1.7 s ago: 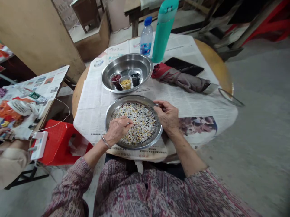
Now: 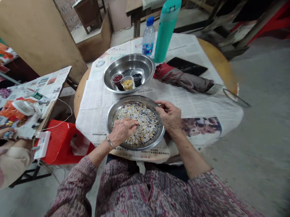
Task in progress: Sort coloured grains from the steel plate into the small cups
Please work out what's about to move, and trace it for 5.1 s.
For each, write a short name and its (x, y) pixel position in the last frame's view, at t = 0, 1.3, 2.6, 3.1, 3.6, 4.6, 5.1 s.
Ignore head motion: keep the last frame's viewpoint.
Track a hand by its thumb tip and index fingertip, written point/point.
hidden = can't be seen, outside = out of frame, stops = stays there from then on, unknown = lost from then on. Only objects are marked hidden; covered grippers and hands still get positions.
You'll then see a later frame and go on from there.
left hand: (135, 126)/(137, 125) (119, 86)/(120, 86) (130, 111)/(130, 111) (116, 74)/(118, 74) (130, 121)/(131, 121) (136, 123)/(136, 124) (115, 127)/(115, 124)

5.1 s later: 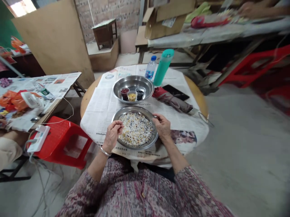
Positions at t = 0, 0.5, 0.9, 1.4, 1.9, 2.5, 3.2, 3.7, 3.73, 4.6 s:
left hand: (122, 126)/(122, 124) (119, 129)/(121, 129) (118, 132)/(120, 131) (118, 134)/(120, 130) (117, 133)/(118, 131) (117, 131)/(118, 130) (117, 130)/(118, 130) (120, 128)/(125, 129) (121, 128)/(125, 129) (122, 135)/(125, 132)
right hand: (153, 118)/(152, 115) (151, 122)/(150, 117) (151, 123)/(150, 118) (152, 124)/(151, 117) (135, 131)/(133, 130) (125, 136)/(123, 135) (127, 133)/(126, 134) (124, 130)/(121, 128) (126, 129)/(123, 127) (128, 125)/(126, 124)

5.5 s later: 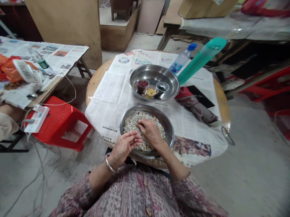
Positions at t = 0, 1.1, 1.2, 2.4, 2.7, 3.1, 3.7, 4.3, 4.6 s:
left hand: (136, 136)/(138, 133) (134, 131)/(140, 131) stops
right hand: (139, 124)/(137, 126) (139, 125)/(138, 126) (141, 125)/(139, 126) (137, 126)/(135, 127) (143, 124)/(139, 124) (142, 128)/(139, 127) (144, 127)/(142, 128) (146, 124)/(143, 124) (144, 122)/(141, 122)

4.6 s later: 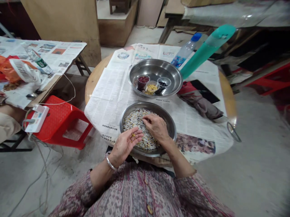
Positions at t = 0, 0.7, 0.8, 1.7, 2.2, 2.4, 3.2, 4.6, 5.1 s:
right hand: (144, 119)/(141, 119) (142, 119)/(139, 120) (142, 118)/(139, 120) (142, 122)/(139, 123) (142, 121)/(139, 121) (142, 120)/(139, 121) (144, 120)/(141, 120) (157, 126)/(155, 127) (153, 135)/(149, 134)

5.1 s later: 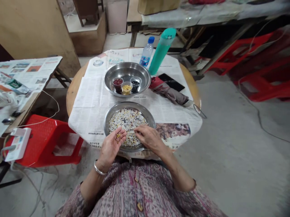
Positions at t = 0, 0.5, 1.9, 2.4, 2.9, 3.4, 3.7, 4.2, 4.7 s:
right hand: (136, 132)/(133, 133) (135, 136)/(132, 136) (132, 133)/(131, 136) (131, 135)/(129, 136) (131, 134)/(130, 136) (129, 129)/(126, 130) (133, 130)/(129, 130) (130, 132)/(129, 133) (129, 132)/(129, 133)

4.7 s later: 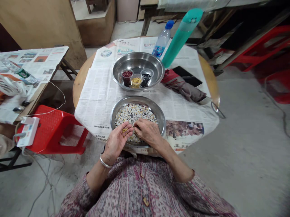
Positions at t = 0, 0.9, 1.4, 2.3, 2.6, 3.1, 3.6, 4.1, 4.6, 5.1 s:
left hand: (123, 125)/(128, 123) (123, 125)/(128, 122) (124, 125)/(129, 122) (123, 126)/(128, 124) (123, 126)/(128, 124) (123, 126)/(128, 124) (123, 126)/(128, 124) (123, 126)/(128, 125) (123, 126)/(128, 124) (122, 126)/(124, 127)
right hand: (135, 127)/(135, 128) (140, 124)/(139, 125) (142, 124)/(141, 124) (129, 129)/(124, 131) (129, 130)/(128, 131) (128, 130)/(123, 132) (129, 130)/(128, 130) (129, 130)/(122, 129) (129, 129)/(126, 129) (142, 128)/(139, 129)

